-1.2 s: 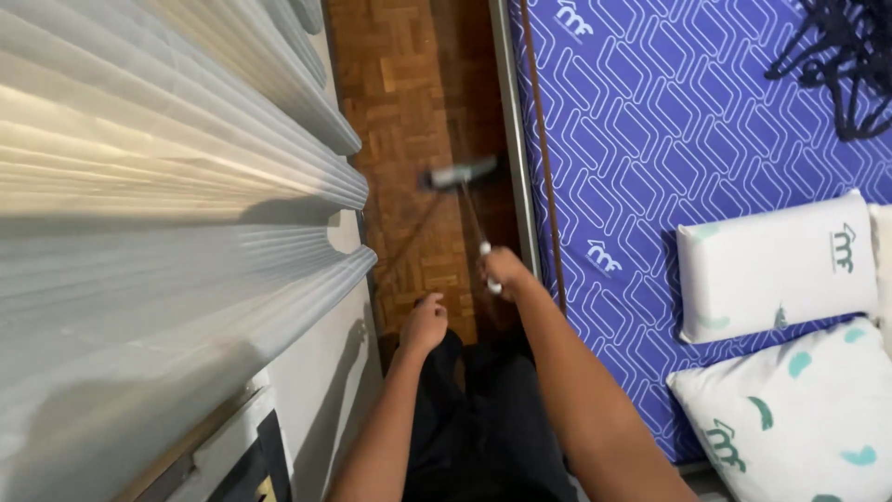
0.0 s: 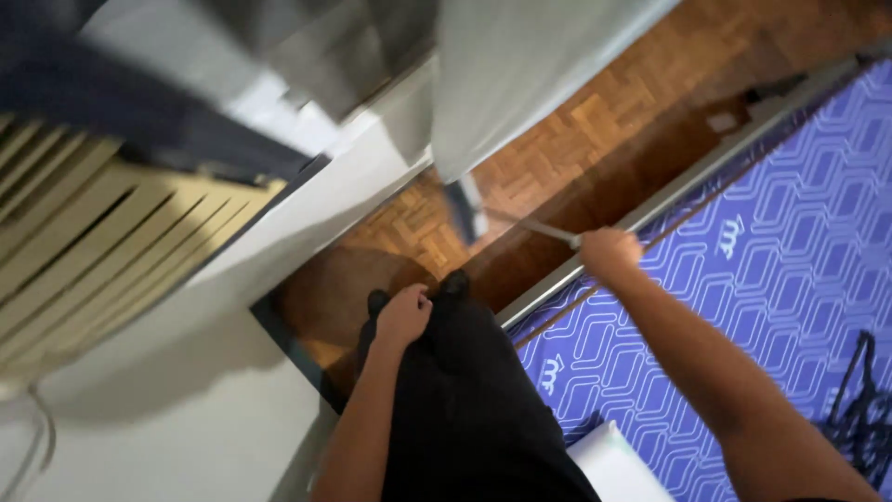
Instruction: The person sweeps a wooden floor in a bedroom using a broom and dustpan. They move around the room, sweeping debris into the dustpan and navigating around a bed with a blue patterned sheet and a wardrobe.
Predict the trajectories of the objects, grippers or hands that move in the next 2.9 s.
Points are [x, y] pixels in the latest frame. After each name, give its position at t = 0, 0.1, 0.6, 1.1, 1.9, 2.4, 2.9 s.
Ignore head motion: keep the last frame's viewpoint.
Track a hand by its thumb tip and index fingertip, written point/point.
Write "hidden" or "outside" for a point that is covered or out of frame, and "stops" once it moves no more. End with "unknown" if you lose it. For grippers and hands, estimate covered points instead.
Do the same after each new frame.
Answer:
broom with gray head and metal handle: [519, 220] [540, 202] [416, 313] [495, 234] [427, 312] [664, 102] [761, 67]
left hand: [427, 303]/[423, 291] [413, 309]/[409, 296] [376, 344]/[370, 331] [336, 378]/[335, 363] [404, 325]/[401, 308] [496, 269]/[483, 260] [556, 189]/[551, 180]
right hand: [594, 246]/[598, 257] [607, 234]/[615, 241] [504, 307]/[513, 310] [561, 255]/[568, 264] [513, 319]/[509, 321] [742, 125]/[743, 137] [809, 113]/[809, 127]

